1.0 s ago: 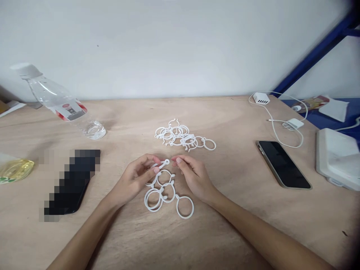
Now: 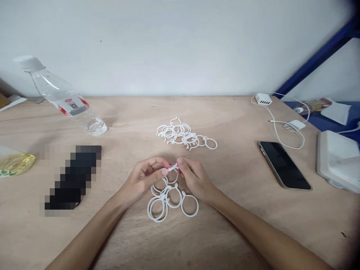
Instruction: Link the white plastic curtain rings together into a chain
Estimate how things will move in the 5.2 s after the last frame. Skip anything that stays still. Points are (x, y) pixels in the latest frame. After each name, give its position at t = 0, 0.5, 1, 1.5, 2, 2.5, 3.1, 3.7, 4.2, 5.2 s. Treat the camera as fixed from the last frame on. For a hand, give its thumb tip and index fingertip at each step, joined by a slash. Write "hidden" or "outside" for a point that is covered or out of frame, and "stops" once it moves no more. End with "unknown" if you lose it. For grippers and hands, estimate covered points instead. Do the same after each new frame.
white plastic curtain ring: (171, 169) (171, 169) (158, 165) (159, 175) (155, 179) hidden hidden hidden hidden hidden
white plastic curtain ring: (211, 144) (211, 144) (211, 144) (207, 143) (212, 141) (168, 166) (169, 167) (164, 163) (166, 167) (167, 171)
left hand: (169, 169)/(170, 170) (170, 170)/(170, 169) (164, 168)/(166, 163) (166, 174)/(172, 174) (162, 165)/(164, 174) (163, 166)/(167, 163) (171, 174)/(177, 167) (167, 166)/(168, 156) (170, 170)/(174, 165) (173, 173)/(175, 173)
right hand: (178, 158)/(182, 176) (178, 160)/(183, 175) (183, 156)/(179, 159) (203, 146)/(201, 138) (206, 144)/(208, 147) (176, 166)/(173, 167) (175, 168)/(172, 175) (180, 158)/(176, 165) (177, 160)/(170, 164) (179, 159)/(181, 171)

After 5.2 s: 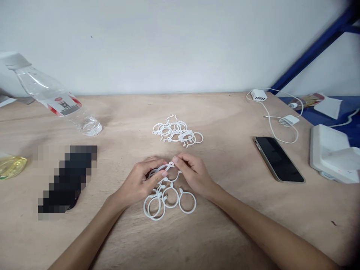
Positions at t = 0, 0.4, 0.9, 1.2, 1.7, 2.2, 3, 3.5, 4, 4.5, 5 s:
white plastic curtain ring: (197, 138) (197, 138) (202, 141) (191, 140) (164, 163) (165, 167) (158, 171) stops
left hand: (169, 171)/(172, 171) (166, 169)/(171, 166) (167, 174)/(170, 165) (168, 178)/(173, 166) (166, 172)/(162, 157) (165, 172)/(163, 161) (161, 171)/(155, 180) (161, 169)/(156, 180) (160, 168)/(156, 180) (160, 167)/(154, 178) (164, 166)/(162, 173)
right hand: (175, 157)/(178, 168) (202, 138)/(199, 134) (200, 143)/(200, 146) (193, 149)/(192, 151) (171, 173)/(165, 175) (173, 161)/(180, 173) (172, 163)/(172, 172) (169, 162)/(173, 175) (169, 161)/(172, 175) (192, 140)/(191, 132) (197, 137)/(192, 136)

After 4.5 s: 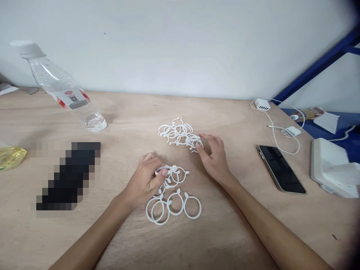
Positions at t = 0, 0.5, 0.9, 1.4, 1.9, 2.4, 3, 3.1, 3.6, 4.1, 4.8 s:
white plastic curtain ring: (195, 140) (197, 141) (205, 146) (217, 158) (183, 165) (181, 172) (169, 172) (169, 172) (166, 174) (162, 171) (167, 173)
left hand: (169, 169)/(159, 179) (171, 168)/(167, 175) (172, 171)/(172, 169) (171, 173)/(172, 167) (162, 179)/(177, 162) (176, 181)/(177, 171) (164, 168)/(171, 172) (165, 169)/(170, 175) (173, 176)/(172, 173) (168, 172)/(170, 169) (170, 178)/(176, 159)
right hand: (199, 144)/(198, 136) (204, 141)/(199, 140) (207, 139)/(203, 141) (209, 147)/(208, 152) (186, 158)/(183, 154) (180, 164)/(181, 167) (173, 179)/(172, 166) (173, 180)/(170, 168) (176, 166)/(173, 168) (192, 157)/(190, 161) (197, 165)/(196, 169)

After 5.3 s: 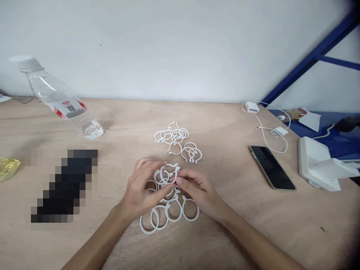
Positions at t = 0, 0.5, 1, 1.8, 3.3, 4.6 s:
white plastic curtain ring: (168, 174) (172, 177) (165, 182) (165, 182) hidden hidden
white plastic curtain ring: (195, 154) (195, 154) (195, 154) (196, 156) (170, 179) (169, 182)
white plastic curtain ring: (187, 153) (187, 153) (187, 153) (187, 153) (187, 153) (195, 152)
left hand: (171, 181)/(168, 165) (173, 187)/(173, 177) (168, 181)/(166, 187) (170, 181)/(168, 181) (174, 187)/(172, 171) (171, 185)/(171, 175)
right hand: (176, 178)/(174, 186) (180, 171)/(179, 179) (175, 177)/(174, 181) (196, 161)/(188, 155) (177, 172)/(177, 179) (197, 160)/(199, 163)

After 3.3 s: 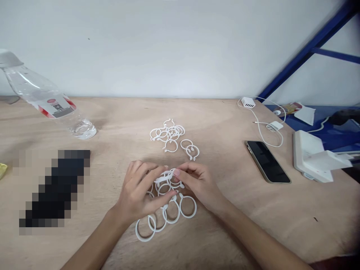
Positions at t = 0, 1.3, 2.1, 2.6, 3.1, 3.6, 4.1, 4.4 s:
white plastic curtain ring: (192, 151) (191, 149) (175, 177) (165, 176) (161, 175) (162, 175) (162, 176) hidden
white plastic curtain ring: (187, 146) (187, 146) (187, 146) (187, 146) (187, 146) (184, 146) (172, 161) (161, 174)
left hand: (169, 185)/(167, 169) (167, 183)/(167, 173) (171, 185)/(172, 165) (169, 180)/(170, 171) (169, 180)/(168, 170) (168, 180)/(168, 169) (168, 178)/(166, 162) (165, 176)/(165, 169)
right hand: (172, 170)/(172, 177) (193, 157)/(195, 160) (178, 168)/(175, 172) (174, 170)/(175, 176) (192, 152)/(192, 149) (190, 151)/(189, 152) (180, 164)/(179, 166) (172, 177)/(172, 178)

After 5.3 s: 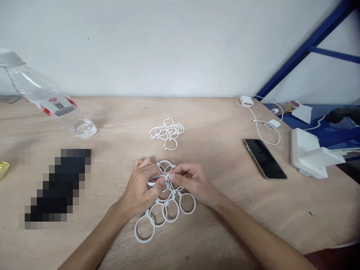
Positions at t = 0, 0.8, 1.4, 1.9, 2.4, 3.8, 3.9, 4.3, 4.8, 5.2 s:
white plastic curtain ring: (171, 145) (175, 147) (159, 163) (160, 178) (154, 180) hidden hidden hidden hidden hidden
white plastic curtain ring: hidden hidden hidden hidden (170, 136) (158, 168) (161, 168) (159, 173) (158, 177) (155, 176)
left hand: (164, 176)/(157, 187) (166, 175)/(166, 170) (162, 169)/(159, 163) (163, 176)/(157, 183) (162, 179)/(158, 184) (168, 174)/(164, 159) (167, 174)/(163, 162) (168, 176)/(162, 166) (165, 177)/(160, 179) (165, 175)/(159, 177)
right hand: (168, 176)/(170, 181) (176, 152)/(174, 153) (167, 168)/(166, 170) (168, 166)/(170, 175) (164, 171)/(166, 179) (169, 170)/(171, 172) (169, 171)/(169, 171) (170, 166)/(166, 173) (167, 171)/(165, 169) (168, 160)/(166, 159)

